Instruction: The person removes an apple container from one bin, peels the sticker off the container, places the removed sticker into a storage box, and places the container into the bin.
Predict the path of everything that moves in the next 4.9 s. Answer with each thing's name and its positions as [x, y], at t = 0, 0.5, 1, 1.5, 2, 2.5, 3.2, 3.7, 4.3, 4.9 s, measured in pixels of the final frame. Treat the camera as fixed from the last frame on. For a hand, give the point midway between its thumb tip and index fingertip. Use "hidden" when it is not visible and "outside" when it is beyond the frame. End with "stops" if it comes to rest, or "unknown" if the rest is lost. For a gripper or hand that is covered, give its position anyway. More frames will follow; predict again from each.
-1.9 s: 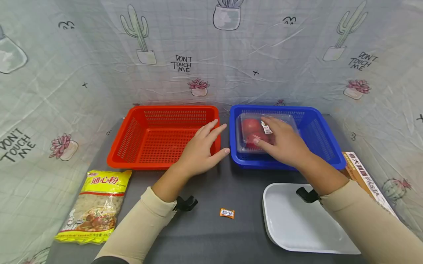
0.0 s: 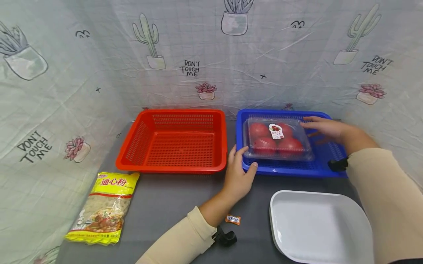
clear plastic container of red apples: [278, 139] [278, 139] [278, 138] [279, 136] [280, 134] [294, 124] [291, 123] [257, 134] [204, 150] [166, 172]
left hand: [250, 155] [251, 156] [251, 155] [250, 154] [250, 154] [250, 150] [233, 140] [209, 131] [162, 138] [122, 159]
right hand: [301, 121] [297, 125] [294, 127] [294, 119] [298, 116] [315, 105] [317, 103] [286, 111] [240, 124] [208, 143]

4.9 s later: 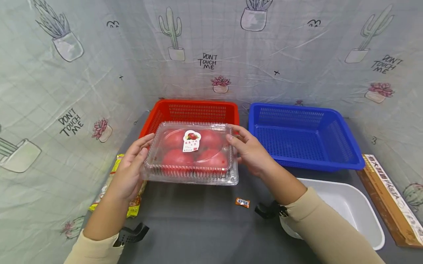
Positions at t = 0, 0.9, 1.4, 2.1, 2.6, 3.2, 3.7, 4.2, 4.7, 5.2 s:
clear plastic container of red apples: [191, 153] [189, 184] [191, 189] stops
white and red fruit sticker: [191, 141] [191, 141] [191, 141] [191, 141] [191, 141] [191, 141] [191, 141] [189, 182] stops
left hand: [149, 141] [150, 171] [154, 176] [166, 172] [173, 175] stops
right hand: [226, 131] [220, 162] [218, 168] [213, 165] [193, 169] [183, 173] stops

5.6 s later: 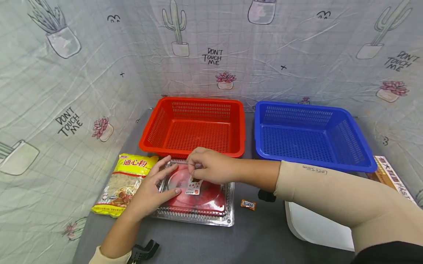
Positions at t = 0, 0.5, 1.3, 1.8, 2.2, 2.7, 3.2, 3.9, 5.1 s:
white and red fruit sticker: [194, 186] [246, 183] [329, 218] stops
left hand: [178, 177] [178, 178] [179, 178] [179, 178] [179, 178] [177, 175] [173, 172] [157, 160] [150, 146]
right hand: [192, 175] [245, 171] [328, 210] [320, 209] [322, 203] [298, 171] [255, 165] [232, 171] [221, 176]

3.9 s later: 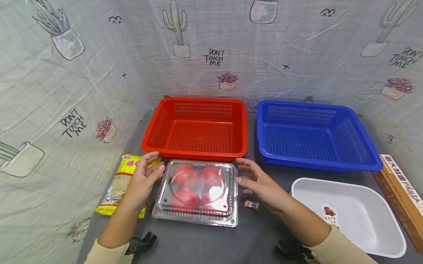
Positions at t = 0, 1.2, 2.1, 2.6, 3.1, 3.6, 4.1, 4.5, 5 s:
clear plastic container of red apples: [198, 191] [197, 193] [219, 195] [222, 172] [213, 120] [196, 109] [193, 113] [191, 121] [191, 124]
left hand: [159, 160] [153, 147] [150, 144] stops
right hand: [234, 171] [223, 176] [246, 173] [256, 146] [247, 99] [222, 92] [216, 97] [211, 103] [211, 108]

